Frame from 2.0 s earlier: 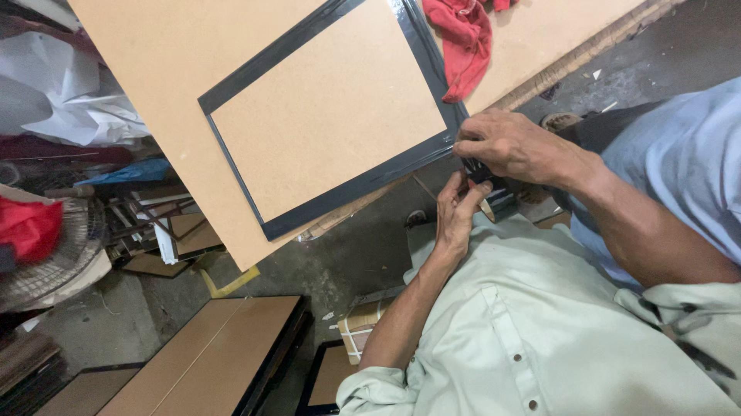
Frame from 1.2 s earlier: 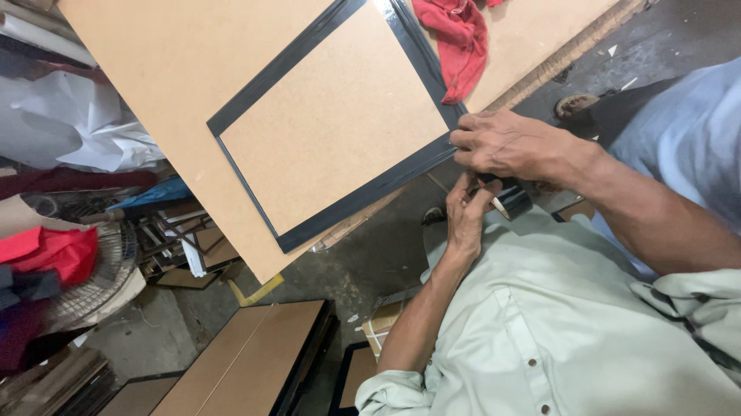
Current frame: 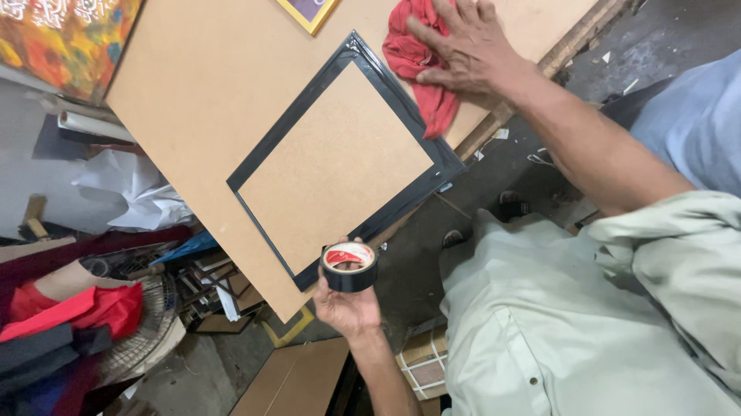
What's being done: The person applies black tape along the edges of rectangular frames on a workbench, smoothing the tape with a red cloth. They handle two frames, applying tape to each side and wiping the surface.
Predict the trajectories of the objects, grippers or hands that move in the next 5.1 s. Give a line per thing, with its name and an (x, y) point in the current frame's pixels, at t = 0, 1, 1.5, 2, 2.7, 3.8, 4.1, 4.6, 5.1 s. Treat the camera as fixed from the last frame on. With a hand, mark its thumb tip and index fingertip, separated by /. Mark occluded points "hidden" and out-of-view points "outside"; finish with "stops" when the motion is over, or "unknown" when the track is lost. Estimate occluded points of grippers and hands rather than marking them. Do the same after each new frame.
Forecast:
black tape roll: (348, 266) (370, 189) (372, 185) (321, 240) (331, 309) (393, 346) (382, 339) (382, 336) (378, 341)
red cloth: (419, 58) (399, 112) (362, 85) (488, 59) stops
picture frame with black-taped back: (342, 164) (342, 164) (342, 164) (342, 164) (320, 176) (300, 249) stops
left hand: (319, 281)/(327, 249) (339, 195)/(352, 173) (346, 194)/(353, 173) (296, 260)/(295, 233) (313, 310)/(312, 284) (370, 332)/(367, 312) (365, 323)/(364, 309) (361, 313)/(360, 306) (342, 307)/(339, 306)
right hand: (416, 77)/(413, 20) (409, 127)/(394, 104) (385, 108)/(370, 89) (449, 130)/(428, 98) (407, 182)/(400, 163) (389, 364)/(385, 341) (385, 364)/(386, 341) (385, 363)/(384, 339) (382, 357)/(382, 333)

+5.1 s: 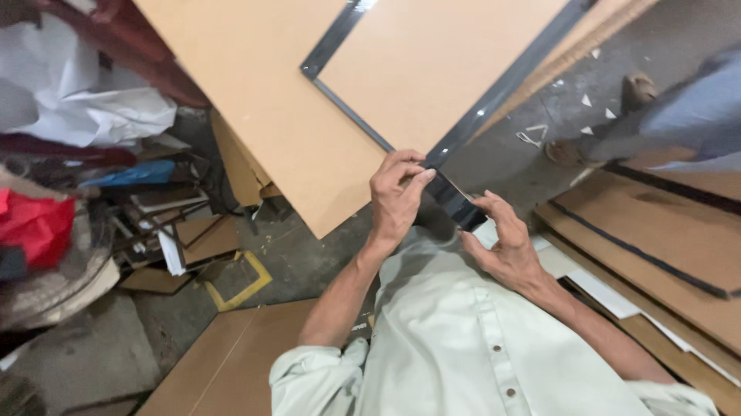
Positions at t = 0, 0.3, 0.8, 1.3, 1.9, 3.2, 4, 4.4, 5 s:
black tape roll: (465, 213) (492, 227) (477, 210) (472, 210) (462, 205) (449, 203) (474, 205) (473, 210) (476, 203)
left hand: (429, 171)/(422, 171) (319, 63)/(308, 65) (311, 66)/(304, 68) (310, 67)/(302, 69) (309, 63)/(270, 39) (316, 93)/(298, 55) (440, 222)/(453, 175) (458, 204)/(454, 191) (463, 202)/(457, 188)
right hand: (466, 233)/(476, 200) (489, 245)/(496, 215) (484, 234)/(489, 206) (481, 235)/(489, 207) (468, 226)/(471, 189) (456, 213)/(436, 173) (470, 228)/(476, 179) (483, 220)/(484, 177) outside

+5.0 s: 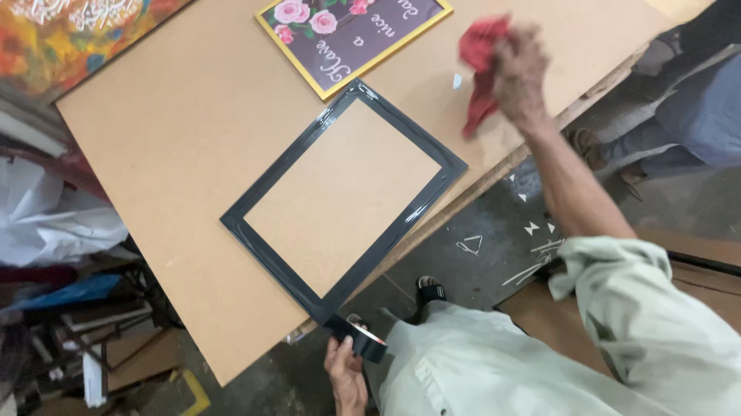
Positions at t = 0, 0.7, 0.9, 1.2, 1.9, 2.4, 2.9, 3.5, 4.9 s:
black tape roll: (364, 341) (359, 338) (362, 338) (362, 337) (353, 331) (353, 336) (355, 338) (334, 348) (468, 117)
red cloth: (483, 60) (539, 30) stops
small razor blade: (456, 81) (489, 137) (490, 145) (492, 158) (353, 296) (323, 282) (314, 250) (303, 214) (303, 214)
left hand: (348, 341)/(349, 323) (342, 336)/(345, 323) (343, 334)/(348, 322) (344, 337)/(349, 325) (329, 332)/(336, 323) (329, 337)/(335, 328) (330, 341)/(337, 328) (316, 365)/(305, 339) (328, 245)/(308, 228)
right hand: (501, 70)/(491, 54) (506, 164)/(496, 142) (507, 170)/(499, 159) (497, 159)/(491, 152) (360, 308)/(347, 302) (332, 294)/(314, 298) (308, 305)/(295, 300) (284, 271)/(258, 263) (463, 150)/(476, 141)

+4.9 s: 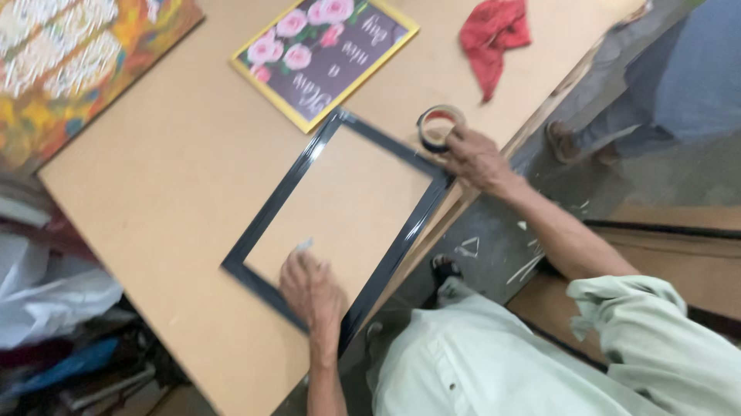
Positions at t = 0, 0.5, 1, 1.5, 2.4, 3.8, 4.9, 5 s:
red cloth: (492, 39) (500, 50) (510, 159) (472, 293) (393, 224) (466, 181) (321, 124) (291, 171)
small razor blade: (304, 245) (304, 245) (304, 247) (225, 191) (191, 175) stops
left hand: (326, 268)/(305, 254) (316, 269)/(295, 263) (310, 247)/(296, 252) (214, 197)/(213, 199) (344, 237)/(323, 193) (354, 221)/(336, 175) (337, 301)/(296, 289) (349, 317)/(305, 297)
right hand: (441, 159)/(451, 149) (492, 56)/(524, 12) (530, 175)/(496, 152) (485, 295)/(460, 286) (406, 223)/(402, 214) (463, 193)/(453, 189) (311, 145)/(298, 123) (284, 189)/(267, 167)

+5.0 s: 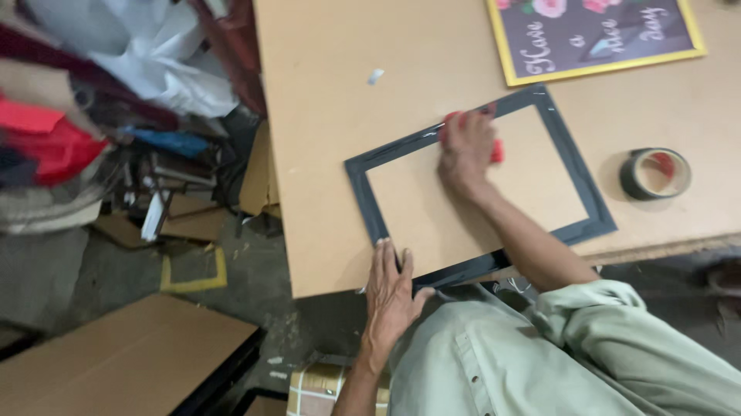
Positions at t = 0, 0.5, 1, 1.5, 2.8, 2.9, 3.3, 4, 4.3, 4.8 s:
red cloth: (475, 136) (408, 257) (612, 232) (707, 139) stops
picture frame with black-taped back: (477, 191) (477, 191) (477, 191) (455, 198) outside (400, 12) stops
yellow framed rose picture: (593, 32) (593, 32) (593, 32) (593, 32) (593, 32) (593, 32) (617, 18) (579, 31) (593, 75) (545, 176)
left hand: (429, 297)/(405, 252) (409, 306)/(353, 269) (410, 299)/(370, 263) (412, 251)/(361, 246) (328, 13)/outside (413, 23)/(394, 11) (591, 37)/(537, 36) (515, 25)/(483, 21) (477, 89)/(459, 69) (536, 304)/(559, 283)
right hand: (450, 146)/(453, 117) (396, 283)/(375, 261) (589, 253)/(589, 228) (542, 196)/(562, 166) outside outside (714, 31)/outside outside outside (604, 241)/(591, 226)

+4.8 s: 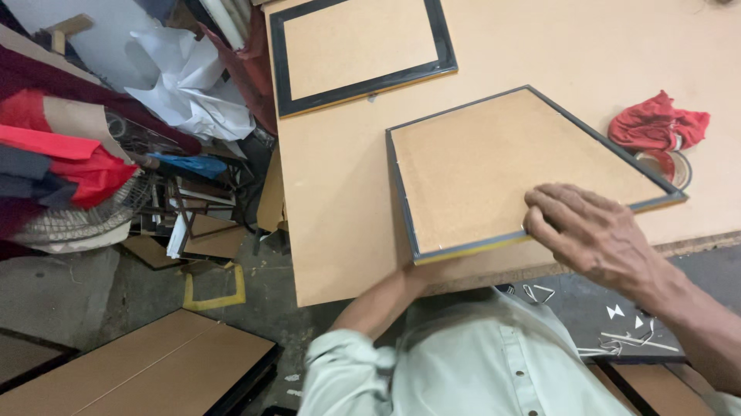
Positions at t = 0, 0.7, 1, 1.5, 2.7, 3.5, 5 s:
black tape roll: (663, 170) (663, 170) (663, 170) (663, 170) (667, 183) (635, 265) (638, 292)
yellow framed rose picture: (509, 173) (480, 195) (471, 195) stops
small razor blade: (372, 98) (395, 98) (404, 97) (573, 67) (593, 72) (593, 72) hidden
left hand: (507, 295)/(527, 273) (390, 109)/(371, 95) (417, 109)/(400, 106) (574, 85)/(559, 71) (618, 210)/(606, 160) (593, 280)/(612, 248) (603, 285)/(610, 285)
right hand: (554, 225)/(536, 210) (521, 281)/(500, 254) (533, 274)/(532, 246) (651, 222)/(678, 199) (650, 223)/(659, 203) (600, 294)/(615, 276) (606, 321)/(620, 305)

